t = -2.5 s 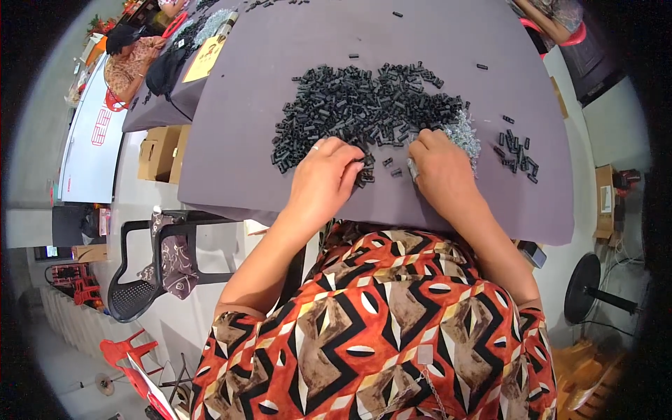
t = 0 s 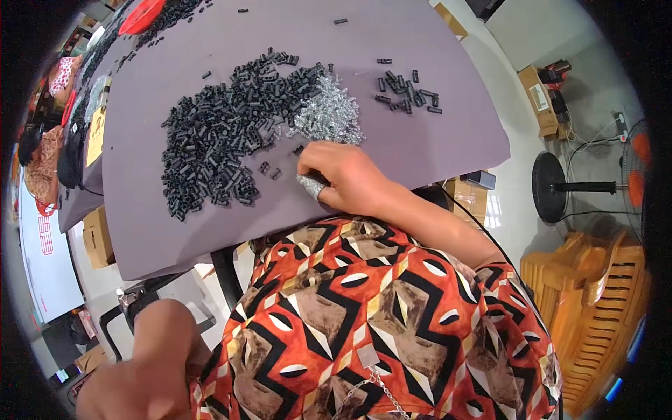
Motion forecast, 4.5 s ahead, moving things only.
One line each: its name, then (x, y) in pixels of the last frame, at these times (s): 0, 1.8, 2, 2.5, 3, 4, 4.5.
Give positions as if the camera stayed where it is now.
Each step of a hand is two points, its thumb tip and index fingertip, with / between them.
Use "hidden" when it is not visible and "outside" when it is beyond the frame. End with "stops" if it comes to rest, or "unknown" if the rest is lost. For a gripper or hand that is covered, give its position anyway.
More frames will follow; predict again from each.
small black plastic piece: hidden hidden hidden hidden (252, 193) (277, 178) (296, 187)
right hand: (324, 185)/(311, 170) (323, 187)/(308, 173) (331, 186)/(321, 169) (331, 180)/(316, 170) (326, 181)/(315, 170) (312, 192)/(308, 182) (309, 194)/(308, 185)

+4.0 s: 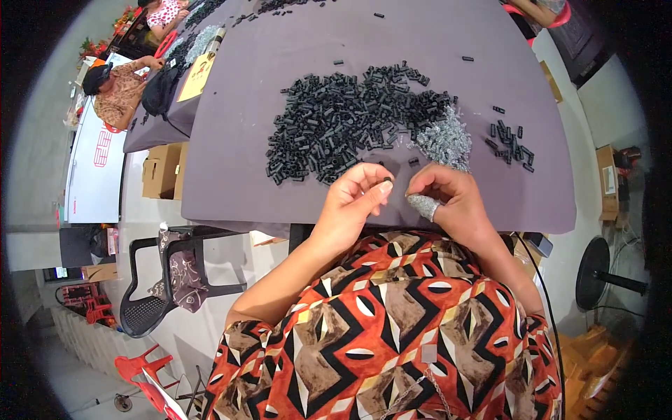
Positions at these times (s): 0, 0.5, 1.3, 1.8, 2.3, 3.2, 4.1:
small black plastic piece: (386, 180) (400, 193) (389, 186) (383, 179) (373, 172) (374, 175) (390, 188)
left hand: (385, 187)/(390, 177) (392, 195)/(396, 184) (382, 186)/(396, 194) (376, 179)/(389, 187) (365, 174)/(380, 177) (366, 178)/(382, 177) (383, 190)/(394, 195)
right hand: (412, 202)/(413, 193) (410, 203)/(412, 195) (429, 189)/(406, 166) (415, 146)/(402, 131) (405, 152)/(393, 140) (405, 145)/(391, 128) (404, 191)/(402, 181)

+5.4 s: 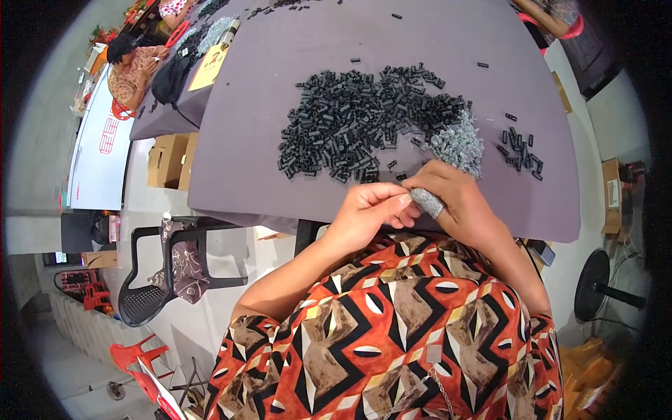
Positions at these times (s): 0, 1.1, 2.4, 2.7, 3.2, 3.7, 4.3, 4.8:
small black plastic piece: (410, 193) (410, 196) (511, 143) hidden hidden hidden hidden hidden
small black plastic piece: (417, 142) (417, 142) (417, 142) (417, 142) (417, 142) (413, 159) (407, 180) (416, 204)
left hand: (404, 196)/(414, 203) (401, 197)/(415, 199) outside outside (374, 382)/(382, 412) (409, 147)/(414, 137) (404, 188)/(407, 176) (411, 209)/(415, 198)
right hand: (427, 203)/(410, 182) (409, 216)/(409, 189) (510, 160)/(516, 143) (496, 159)/(505, 139) (456, 198)/(447, 182) (453, 201)/(448, 183) (436, 193)/(438, 182) (430, 208)/(431, 199)

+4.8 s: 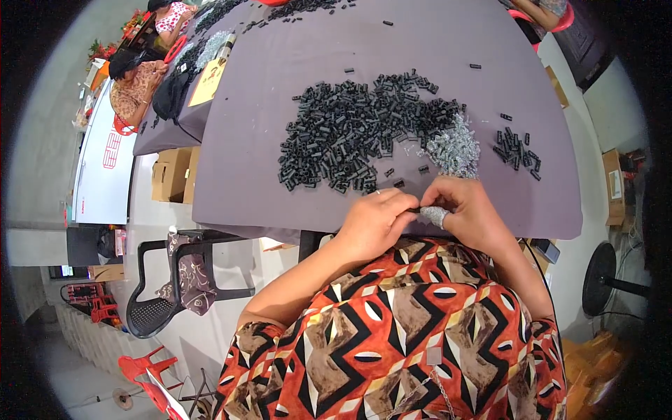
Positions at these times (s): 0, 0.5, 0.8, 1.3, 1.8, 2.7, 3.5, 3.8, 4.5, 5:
small black plastic piece: (415, 210) (411, 227) (402, 222) (377, 194) (399, 199) (405, 197) (410, 195) (412, 201) hidden hidden
left hand: (410, 216)/(414, 205) (410, 234)/(412, 226) (398, 229)/(405, 221) (375, 197)/(379, 192) (394, 203)/(400, 200) (402, 201)/(407, 202) (404, 203)/(409, 196) (402, 205)/(415, 203) (403, 196)/(414, 201) (397, 177)/(394, 160)
right hand: (429, 213)/(429, 204) (425, 232)/(420, 220) (415, 221)/(414, 207) (395, 171)/(388, 164) (423, 202)/(409, 189) (429, 203)/(407, 189) (413, 213)/(411, 185) (398, 222)/(409, 194) (407, 215)/(412, 197) (460, 168)/(468, 154)

